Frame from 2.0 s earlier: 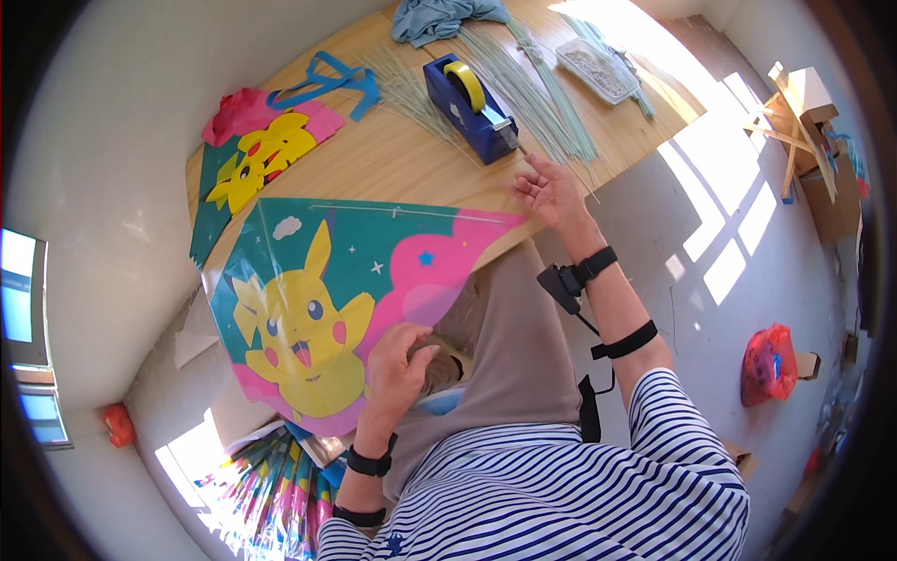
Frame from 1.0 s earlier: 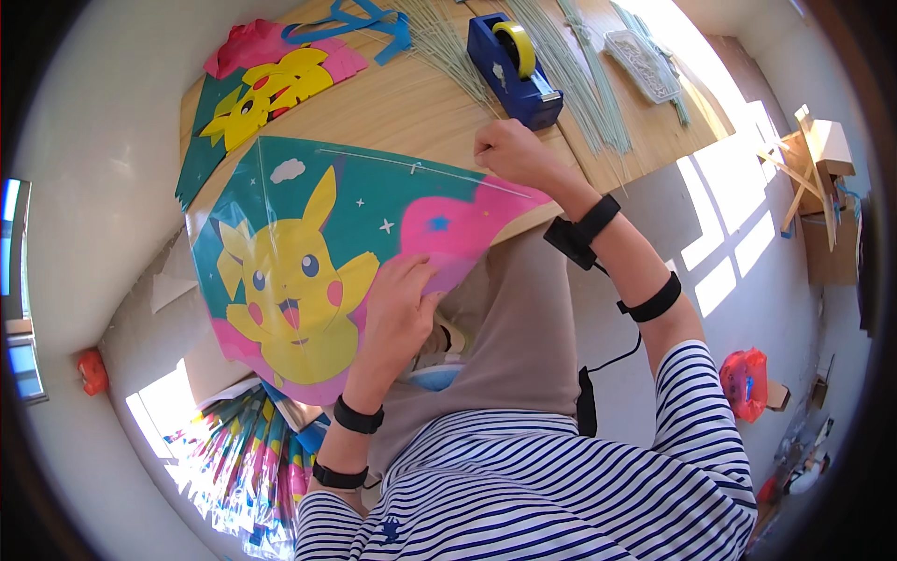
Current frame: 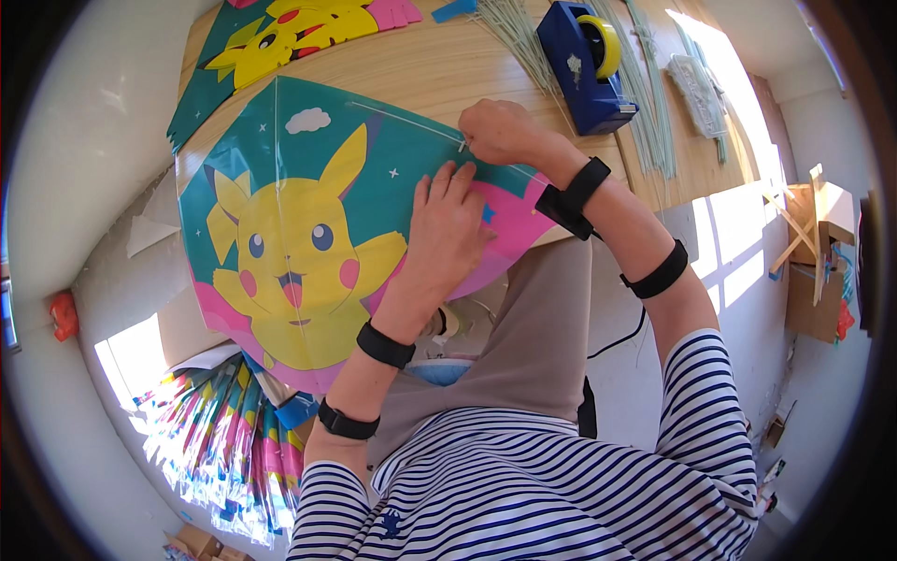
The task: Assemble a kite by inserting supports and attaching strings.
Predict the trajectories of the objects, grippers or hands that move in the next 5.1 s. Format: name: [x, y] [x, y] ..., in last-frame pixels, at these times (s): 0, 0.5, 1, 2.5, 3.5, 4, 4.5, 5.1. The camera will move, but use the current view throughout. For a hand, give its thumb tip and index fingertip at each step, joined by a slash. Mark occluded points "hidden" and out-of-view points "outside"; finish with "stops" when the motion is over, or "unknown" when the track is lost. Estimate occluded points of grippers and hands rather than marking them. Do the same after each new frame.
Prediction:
left hand: [486, 232]/[477, 199] [482, 222]/[476, 186] [488, 222]/[480, 188] [483, 229]/[471, 182] [474, 230]/[460, 185] [475, 232]/[462, 185] [471, 230]/[461, 187] [482, 226]/[472, 183]
right hand: [480, 144]/[476, 138] [481, 144]/[477, 138] [470, 138]/[484, 149] [556, 101]/[570, 97] [616, 110]/[612, 117] [628, 128]/[617, 133] [621, 127]/[617, 129] [610, 144]/[610, 148]

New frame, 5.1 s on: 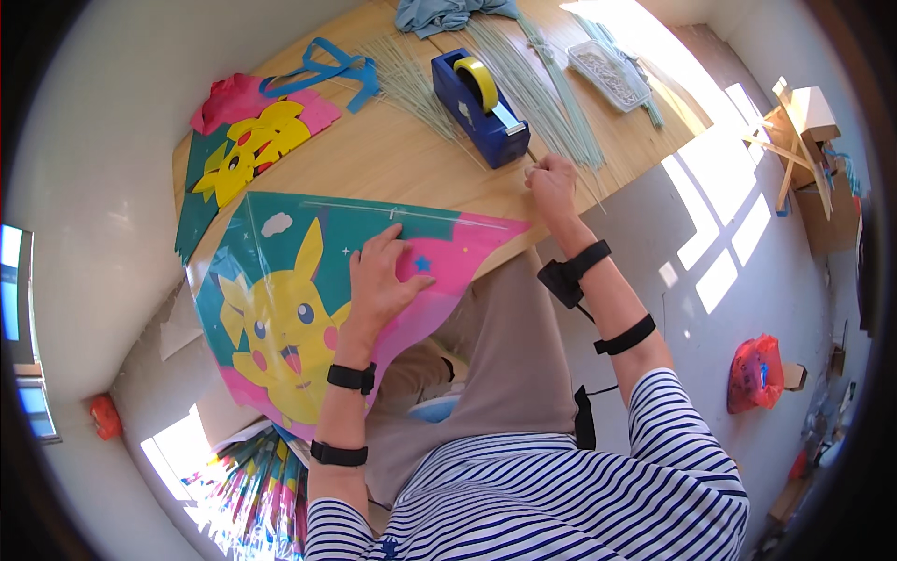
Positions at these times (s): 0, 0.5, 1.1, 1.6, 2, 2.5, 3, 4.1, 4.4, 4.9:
Pikachu kite sheet: [322, 289] [322, 289] [322, 289] [322, 289] [322, 289] [322, 289] [313, 311] [302, 228] [279, 217] [287, 246]
left hand: [426, 277]/[408, 243] [410, 296]/[393, 265] [406, 277]/[386, 258] [412, 273]/[390, 253] [413, 273]/[391, 251] [417, 272]/[395, 243] [318, 348]/[287, 325] [425, 269]/[395, 225] [371, 218]/[355, 181] [342, 248]/[310, 214]
right hand: [528, 161]/[530, 165] [399, 212]/[399, 202] [391, 206]/[389, 204] [392, 209]/[391, 199] [384, 198]/[387, 191] [391, 203]/[391, 200] [433, 217]/[432, 199] [175, 169]/[138, 155] [304, 232]/[284, 204] [392, 227]/[392, 211]

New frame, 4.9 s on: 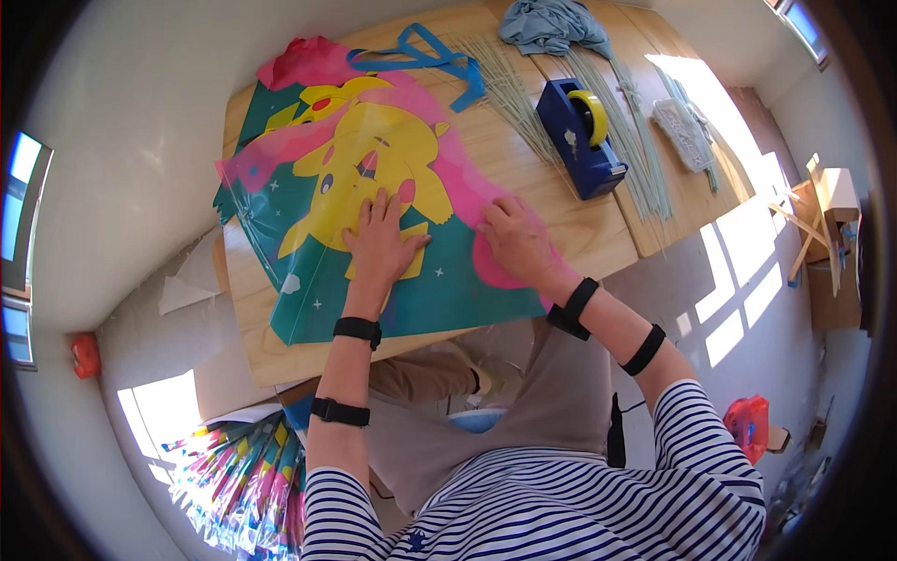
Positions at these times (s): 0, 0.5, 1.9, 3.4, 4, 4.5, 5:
thin kite stick with connector: hidden hidden [416, 241] [473, 266] [479, 271] stops
left hand: [423, 240]/[395, 197] [417, 249]/[386, 207] [420, 248]/[393, 213] [464, 273]/[465, 267] [469, 274]/[471, 274] [464, 276]/[467, 274] [471, 279]/[471, 276]
right hand: [485, 232]/[488, 216] [538, 150]/[540, 145] [500, 255]/[499, 249] [515, 251]/[507, 248] [519, 263]/[514, 259] [515, 264]/[512, 262] [535, 255]/[530, 250]

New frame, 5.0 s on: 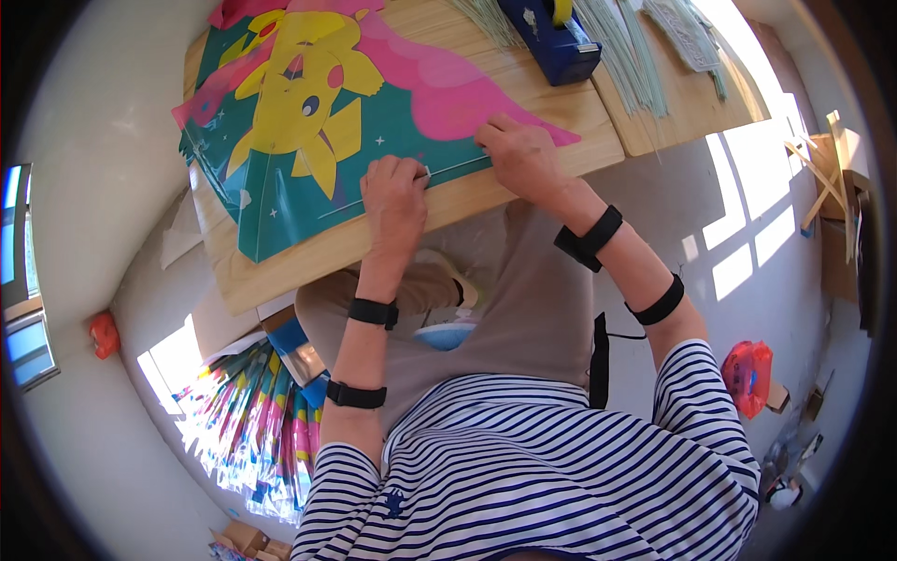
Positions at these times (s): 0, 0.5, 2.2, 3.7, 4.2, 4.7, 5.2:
left hand: [423, 179]/[422, 176] [416, 183]/[414, 179] [423, 177]/[423, 175] [437, 172]/[440, 164] [438, 174]/[440, 168] [422, 180]/[424, 174] [416, 175]/[423, 169]
right hand: [495, 148]/[488, 143] [554, 137]/[553, 131] [564, 137]/[567, 133] [554, 134]/[571, 135] stops

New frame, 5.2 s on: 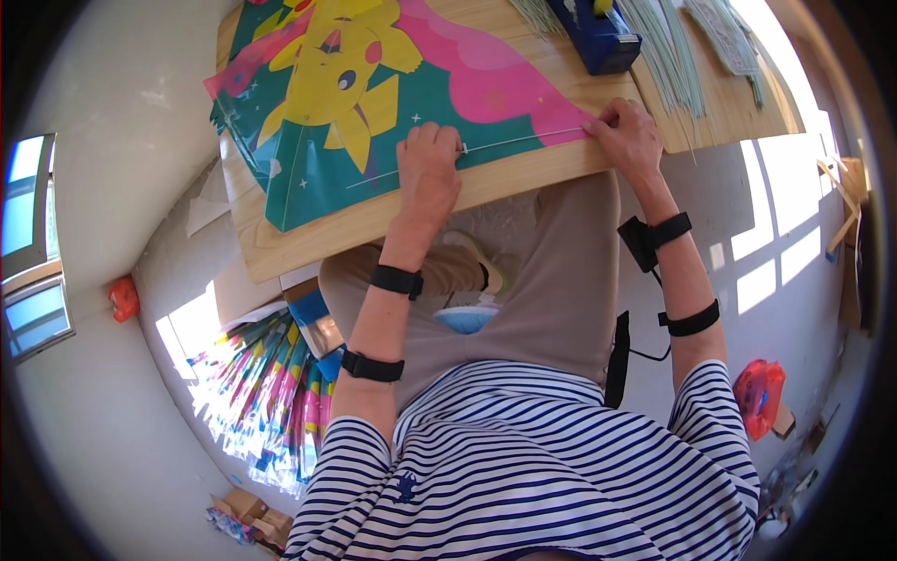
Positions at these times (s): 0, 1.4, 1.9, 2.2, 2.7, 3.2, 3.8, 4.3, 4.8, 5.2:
thin kite stick: hidden hidden hidden hidden hidden hidden hidden hidden [467, 9] [379, 190]
left hand: [450, 155]/[457, 149] [443, 149]/[446, 140] [453, 146]/[457, 140] [454, 150]/[455, 141] [436, 159]/[432, 150] [438, 168]/[433, 164] [461, 207]/[457, 206] [447, 224]/[441, 222] [421, 186]/[427, 189] [370, 211]/[391, 169]

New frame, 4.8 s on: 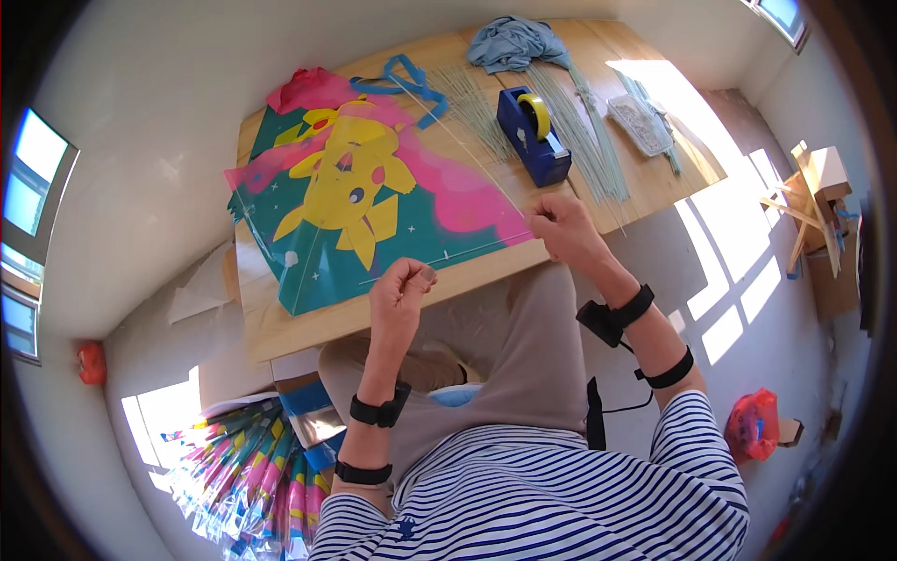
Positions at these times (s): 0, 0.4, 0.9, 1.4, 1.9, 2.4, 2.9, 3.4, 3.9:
thin kite stick: [460, 144] [414, 254] [433, 278] [434, 259] [407, 284] [527, 267] [602, 270] [597, 272] [554, 189]
long strip of clear tape: hidden hidden hidden hidden [552, 149] [611, 223] [619, 265] [618, 277] [623, 270]
left hand: [426, 271]/[430, 275] [405, 269]/[418, 245] [445, 298]/[451, 295] [421, 255]/[425, 256] [400, 283]/[403, 286] [522, 270]/[527, 274] [600, 268]/[602, 273] [596, 267]/[597, 270] [544, 178]/[548, 177]
right hand: [529, 220]/[535, 228] [547, 354]/[551, 358] [565, 381]/[567, 383] [549, 324]/[549, 325] [555, 146]/[558, 149] [646, 280]/[644, 286] [650, 352]/[648, 356] [644, 353]/[644, 352] [661, 360]/[661, 362]

